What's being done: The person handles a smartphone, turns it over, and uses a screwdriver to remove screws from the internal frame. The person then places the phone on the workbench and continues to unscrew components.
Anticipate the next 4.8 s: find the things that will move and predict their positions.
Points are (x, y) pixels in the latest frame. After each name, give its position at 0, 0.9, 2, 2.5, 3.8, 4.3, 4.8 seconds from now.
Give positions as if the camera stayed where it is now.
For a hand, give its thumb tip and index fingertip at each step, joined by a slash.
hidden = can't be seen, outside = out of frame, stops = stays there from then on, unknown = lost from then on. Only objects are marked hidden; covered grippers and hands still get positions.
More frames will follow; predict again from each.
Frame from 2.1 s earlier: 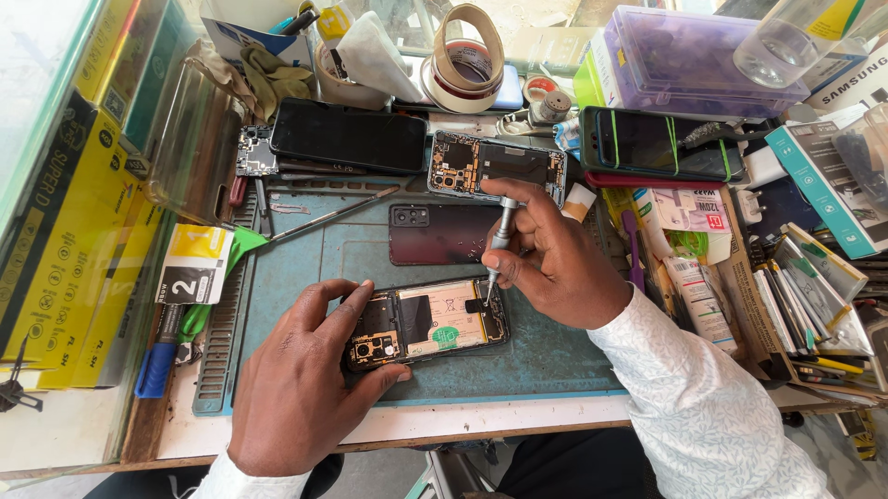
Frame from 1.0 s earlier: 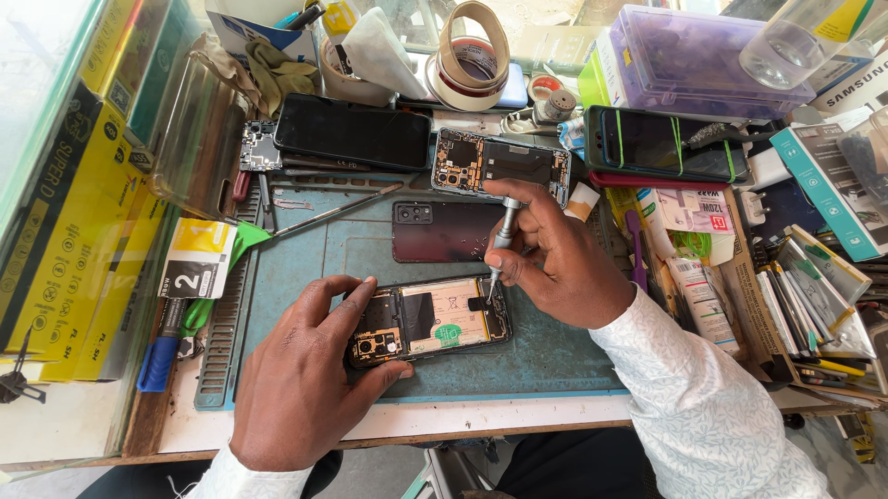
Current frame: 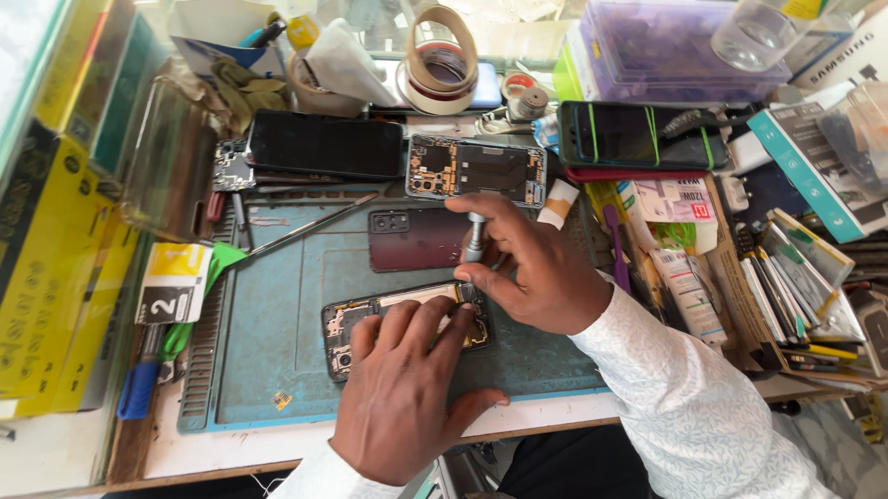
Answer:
silver precision screwdriver: (473, 249) (477, 260) (476, 270) (475, 270) (490, 282) (483, 288) (488, 290)
left hand: (505, 404)/(464, 307) (453, 347)/(452, 324) (435, 335)/(439, 323) (432, 334)/(437, 323) (479, 378)/(458, 313) stops
right hand: (459, 276)/(456, 200) (470, 280)/(460, 200) (478, 295)/(467, 216) (483, 294)/(473, 216) (482, 310)/(469, 253) (474, 316)/(461, 266) (490, 316)/(462, 258)

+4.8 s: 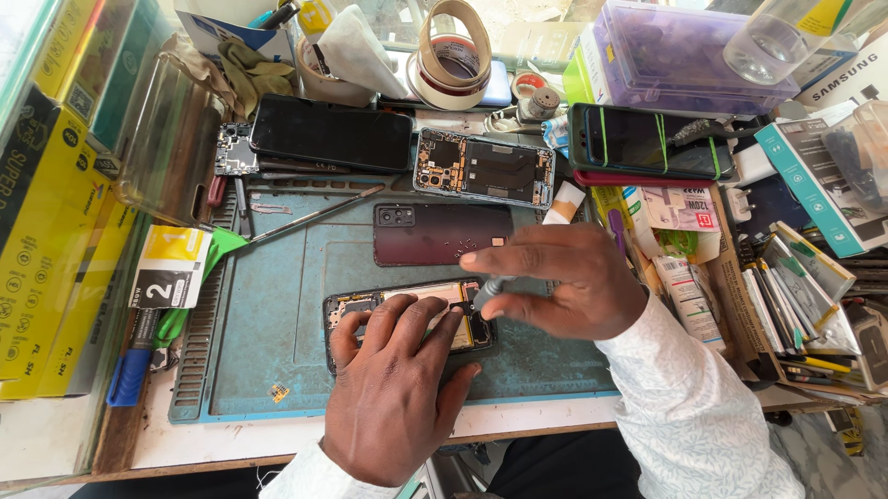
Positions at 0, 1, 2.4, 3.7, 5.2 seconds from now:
silver precision screwdriver: (490, 288) (490, 295) (491, 297) (493, 293) (512, 259)
right hand: (490, 315)/(466, 255) (490, 314)/(467, 271) (489, 321)/(470, 283) (490, 318)/(463, 269) (492, 288)/(490, 221)

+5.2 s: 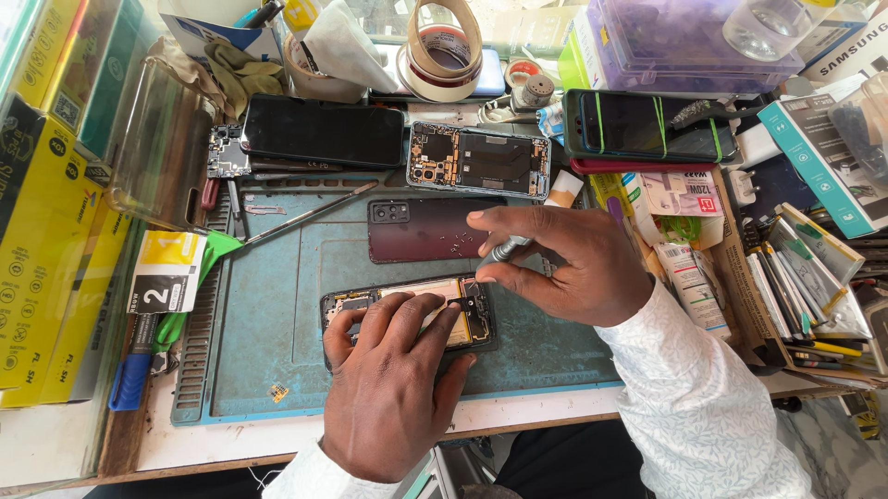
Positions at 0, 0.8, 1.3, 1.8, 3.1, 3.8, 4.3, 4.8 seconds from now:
silver precision screwdriver: (501, 252) (504, 214) (495, 223) (497, 222) (491, 239) (491, 242) (478, 285) (477, 285)
left hand: (468, 364)/(450, 311) (468, 367)/(451, 313) (469, 368)/(451, 312) (468, 367)/(450, 313) (469, 365)/(449, 312) (469, 366)/(450, 313) (445, 345)/(445, 321) (441, 345)/(445, 325)
right hand: (482, 282)/(477, 215) (500, 231)/(490, 163) (489, 240)/(476, 177) (496, 239)/(480, 175) (482, 243)/(471, 178) (488, 249)/(473, 184) (475, 312)/(467, 247) (474, 311)/(467, 249)

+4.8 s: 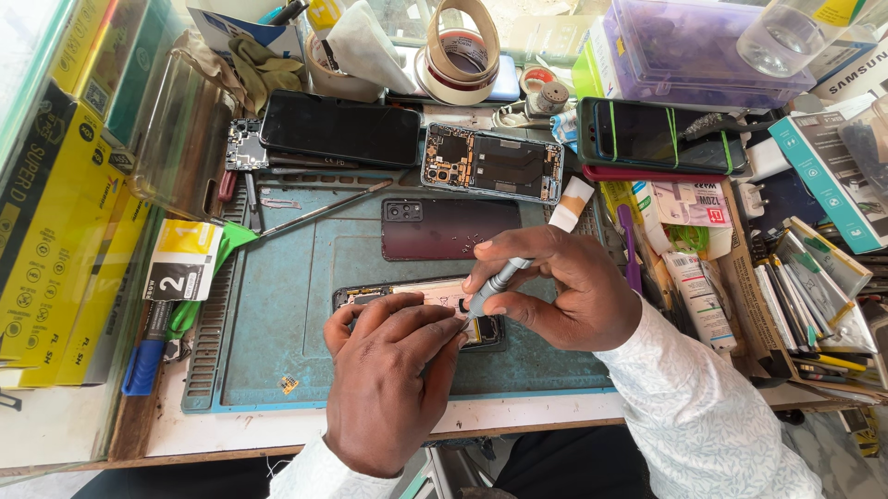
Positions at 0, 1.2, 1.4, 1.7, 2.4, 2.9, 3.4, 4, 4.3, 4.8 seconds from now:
silver precision screwdriver: (495, 284) (510, 260) (512, 260) (510, 261) (519, 261) (516, 264) (517, 269) stops
left hand: (454, 343)/(459, 324) (477, 364)/(465, 310) (474, 361)/(463, 315) stops
right hand: (490, 311)/(487, 248) (500, 280)/(491, 229) (501, 279)/(489, 229) (500, 280)/(491, 235) (500, 290)/(499, 242) (518, 293)/(506, 239) (491, 302)/(487, 247) stops

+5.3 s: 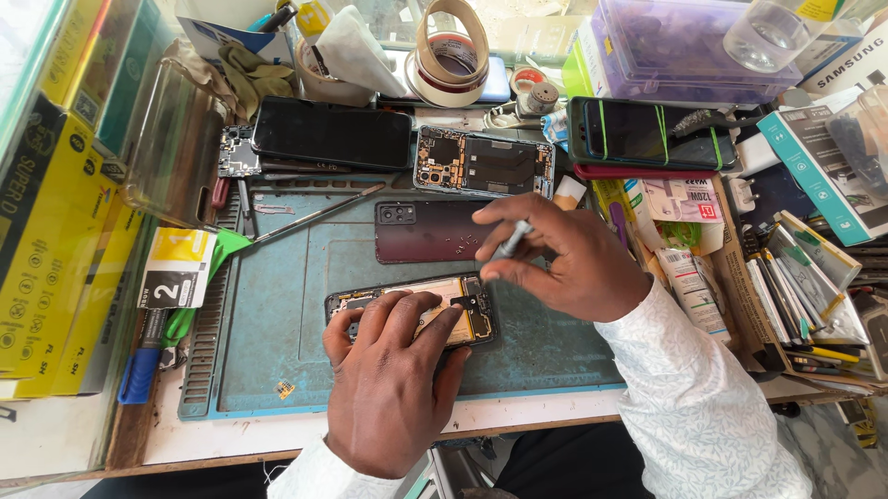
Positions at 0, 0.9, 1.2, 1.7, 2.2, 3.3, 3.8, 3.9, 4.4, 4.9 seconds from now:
silver precision screwdriver: (506, 248) (507, 212) (505, 211) (516, 206) (491, 244) (475, 274) (472, 276) (472, 276) (480, 260) (478, 262)
opened black smartphone with exposed battery: (409, 317) (409, 316) (408, 317) (394, 312) (370, 308) stops
left hand: (461, 355)/(453, 310) (460, 355)/(454, 308) (459, 356)/(453, 309) (446, 343)/(437, 301) (424, 340)/(414, 297) (424, 340)/(421, 328) (423, 340)/(422, 327) (426, 340)/(421, 323) (429, 345)/(416, 311) (429, 348)/(417, 311)
right hand: (488, 275)/(480, 218) (494, 223)/(507, 198) (493, 223)/(504, 197) (505, 221)/(519, 176) (491, 268)/(486, 201) (476, 299)/(472, 256) (474, 302)/(468, 259) (475, 300)/(470, 252) (474, 281)/(466, 227) (473, 284)/(456, 231)

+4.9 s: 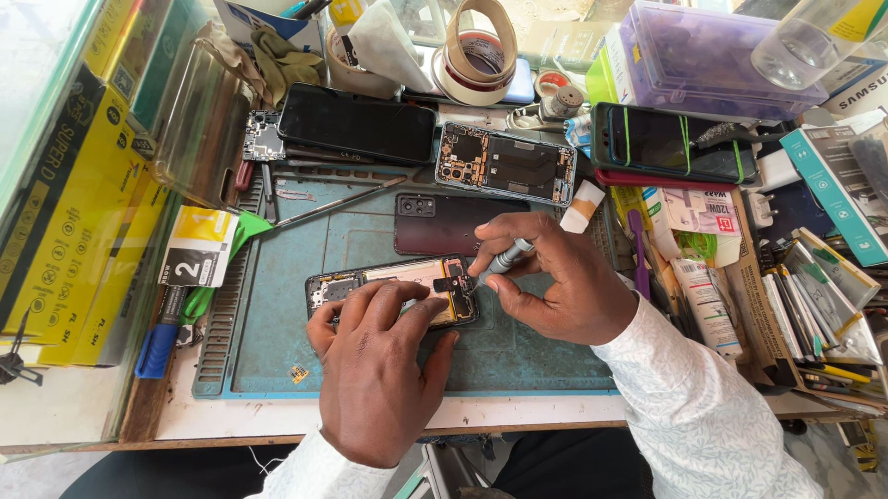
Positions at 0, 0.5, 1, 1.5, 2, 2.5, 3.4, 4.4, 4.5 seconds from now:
silver precision screwdriver: (504, 261) (504, 257) (500, 236) (499, 237) (499, 237) (484, 267) (489, 261) (492, 262) (489, 269)
right hand: (496, 283)/(485, 228) (495, 277)/(490, 217) (493, 241)/(497, 179) (491, 244)/(494, 186) (489, 252)/(495, 186) (478, 290)/(465, 238) (482, 281)/(466, 218) (475, 296)/(471, 226) (479, 293)/(463, 231)

